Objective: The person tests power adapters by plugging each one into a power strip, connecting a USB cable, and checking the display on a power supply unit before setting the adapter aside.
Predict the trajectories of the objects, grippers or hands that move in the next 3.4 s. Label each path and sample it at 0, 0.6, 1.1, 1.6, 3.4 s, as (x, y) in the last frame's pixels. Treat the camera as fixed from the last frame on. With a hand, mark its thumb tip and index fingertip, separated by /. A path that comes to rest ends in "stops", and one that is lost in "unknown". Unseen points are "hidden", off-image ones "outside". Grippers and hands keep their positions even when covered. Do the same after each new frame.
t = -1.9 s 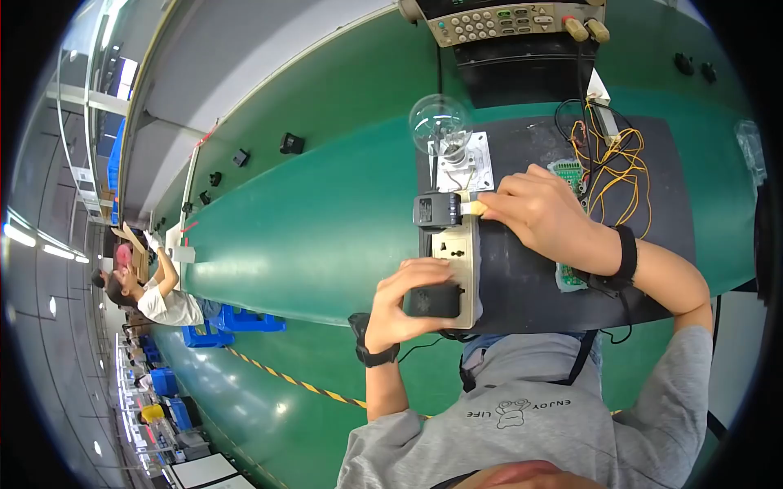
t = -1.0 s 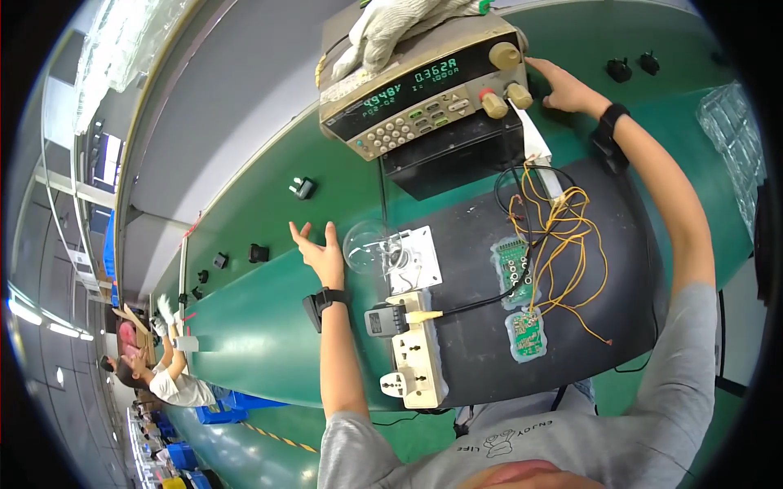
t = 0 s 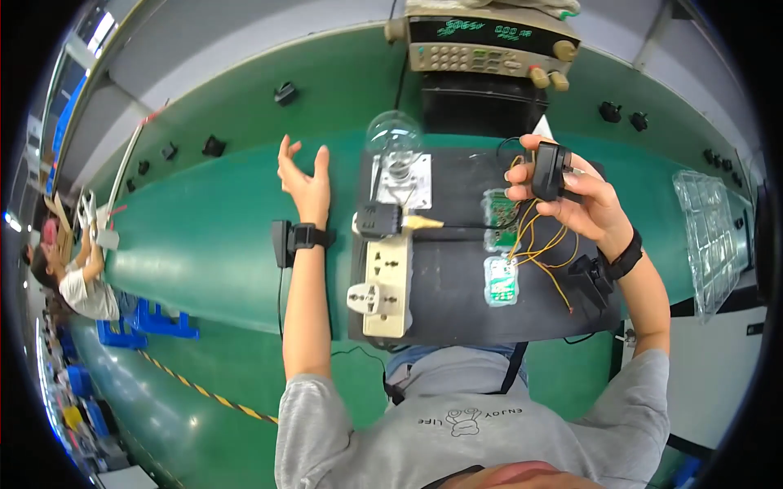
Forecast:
black power adapter: (549, 170) (444, 231) (444, 253) (432, 240) (419, 234)
right hand: (569, 176)/(520, 139) (452, 221)/(424, 200) (451, 233)/(421, 239) (445, 212)/(407, 220) (432, 235)/(409, 202)

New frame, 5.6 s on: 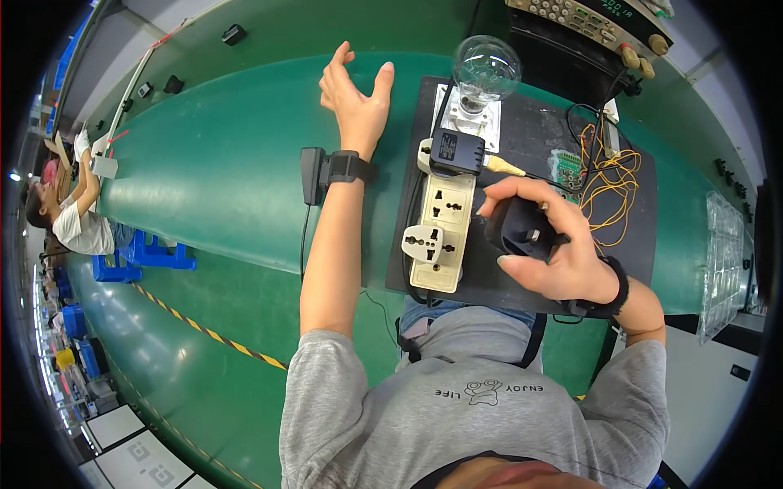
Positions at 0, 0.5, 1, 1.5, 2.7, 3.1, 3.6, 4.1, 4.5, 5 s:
black power adapter: (458, 152) (458, 152) (458, 152) (458, 152) (458, 152) (458, 152) (458, 152) (456, 162) (432, 130) (384, 80)
black power adapter: (520, 230) (508, 209) (549, 205) (481, 233) (439, 254) stops
black power adapter: (631, 86) hidden hidden hidden hidden (612, 88) (649, 188) stops
black power adapter: (661, 94) (661, 94) (661, 94) (661, 94) (661, 94) (634, 92) (663, 192) stops
USB cable with yellow plug: (503, 166) (503, 166) (503, 166) (503, 166) (503, 166) (503, 166) (503, 166) (496, 174) (494, 259) (487, 262)
left hand: (392, 70)/(347, 44) (397, 70)/(353, 46) (398, 68)/(355, 43) (401, 61)/(352, 39) (381, 85)/(351, 64) (367, 89)/(348, 70) (385, 77)/(374, 66) (446, 201)/(453, 137) (437, 165)/(435, 97) (360, 77)/(398, 71)
right hand: (508, 261)/(493, 185) (532, 215)/(488, 163) (552, 204)/(505, 160) (495, 259)/(475, 193) (636, 122)/(648, 84) (619, 107)/(612, 82) (662, 216)/(674, 164) (511, 190)/(507, 166) (510, 261)/(508, 249) (503, 266)/(501, 258)

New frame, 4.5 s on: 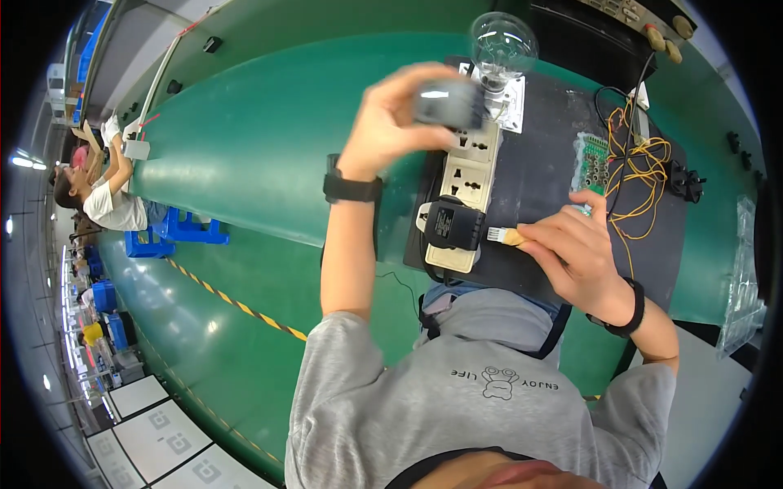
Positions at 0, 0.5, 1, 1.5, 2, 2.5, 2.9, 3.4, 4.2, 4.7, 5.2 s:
black power adapter: (448, 104) (403, 58) (446, 78) (451, 116) (444, 134) (449, 132) (450, 129) (454, 100) (381, 57) (338, 27) (338, 27)
black power adapter: (678, 180) (678, 180) (678, 180) (678, 180) (678, 180) (678, 180) (678, 180) (678, 180) (685, 196) (694, 176) (671, 175)
left hand: (456, 140)/(455, 75) (382, 57)/(420, 52) (423, 80)/(454, 66) (413, 112)/(468, 87) (420, 137)/(465, 97) (428, 132)/(461, 93) (434, 129)/(464, 94) (439, 88)/(453, 76) (375, 46)/(364, 53) (378, 40)/(352, 38) (381, 59)/(361, 50)
right hand: (530, 243)/(528, 229) (523, 247)/(520, 238) (515, 244)/(513, 232) (517, 158)/(504, 114) (481, 167)/(463, 121) (487, 162)/(459, 118) (492, 155)/(466, 110) (538, 124)/(519, 62) (664, 209)/(675, 168) (676, 183)/(695, 149) (651, 185)/(676, 121)

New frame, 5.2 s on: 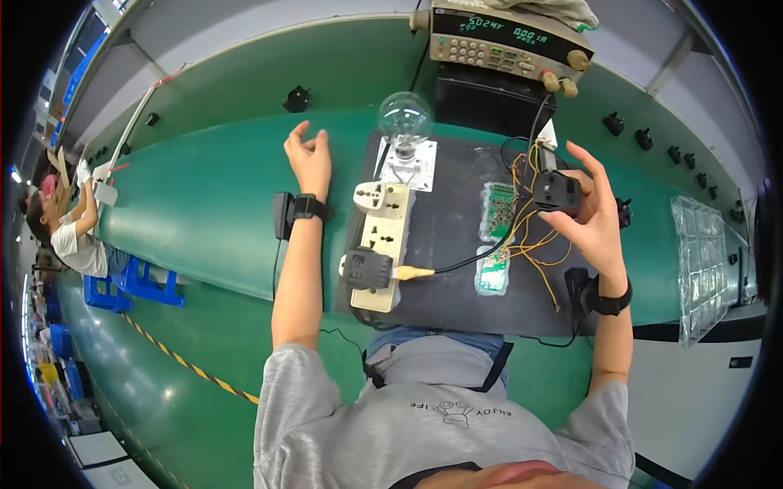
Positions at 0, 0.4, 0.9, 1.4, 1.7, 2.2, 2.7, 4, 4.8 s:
black power adapter: (557, 193) (470, 193) (445, 207) (453, 210) (447, 208) (445, 199) (441, 190) (430, 206) (428, 199)
right hand: (550, 211)/(569, 148) (467, 223)/(468, 163) (440, 243)/(433, 207) (446, 232)/(442, 201) (445, 223)/(432, 192) (464, 168)/(431, 199) (470, 160)/(428, 179) (437, 233)/(432, 194) (435, 217)/(429, 175)

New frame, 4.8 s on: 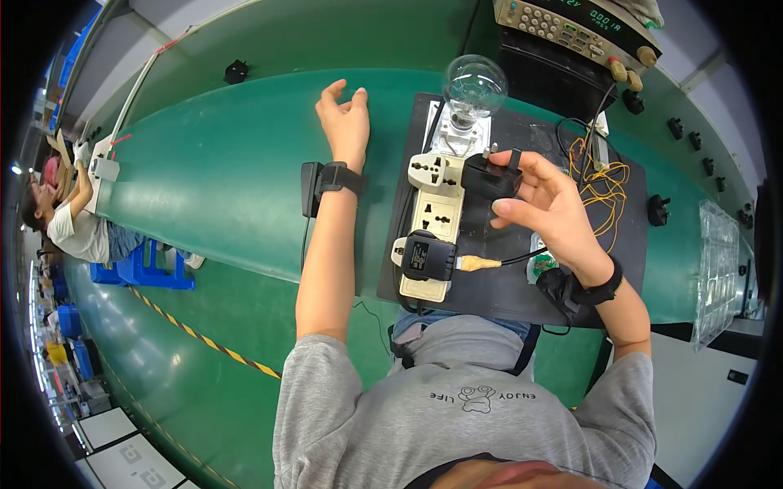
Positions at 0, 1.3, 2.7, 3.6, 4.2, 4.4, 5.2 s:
black power adapter: (428, 257) (428, 257) (353, 265) (341, 48) (345, 42) stops
black power adapter: (491, 178) (435, 150) (441, 167) stops
USB cable with yellow plug: (477, 263) (477, 263) (494, 187) (477, 182) (487, 180) stops
left hand: (360, 90)/(344, 82) (365, 86)/(348, 80) (374, 300)/(356, 231) (368, 37)/(345, 34) (365, 43)/(320, 34) (355, 74)/(322, 61) (358, 87)/(341, 76)
right hand: (501, 201)/(492, 152) (457, 176)/(433, 165) (508, 198)/(500, 181) (488, 220)/(489, 206) (544, 221)/(556, 194) (630, 120)/(631, 111) (660, 142)/(652, 115)

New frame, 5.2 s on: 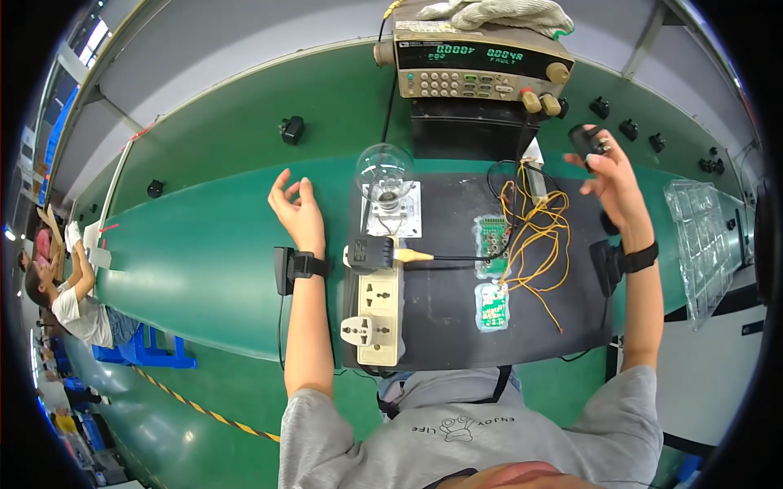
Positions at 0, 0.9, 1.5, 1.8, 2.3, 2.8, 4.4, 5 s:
black power adapter: (587, 142) (384, 320) (389, 310) (373, 323) (373, 329) stops
USB cable with yellow plug: (412, 256) (412, 256) (412, 256) (412, 256) (412, 256) (410, 259) (440, 281) (414, 335)
left hand: (305, 180)/(289, 171) (320, 173)/(300, 167) (327, 173)/(313, 167) (330, 176)/(315, 170) (335, 180)/(324, 174) (380, 278)/(368, 231) (386, 281)/(380, 239) (382, 282)/(365, 231)
right hand: (591, 156)/(582, 129) (418, 335)/(375, 298) (419, 327)/(386, 290) (404, 344)/(370, 309) (399, 353)/(368, 320) (421, 274)/(419, 251) (448, 285)/(448, 272) (428, 347)/(425, 328)

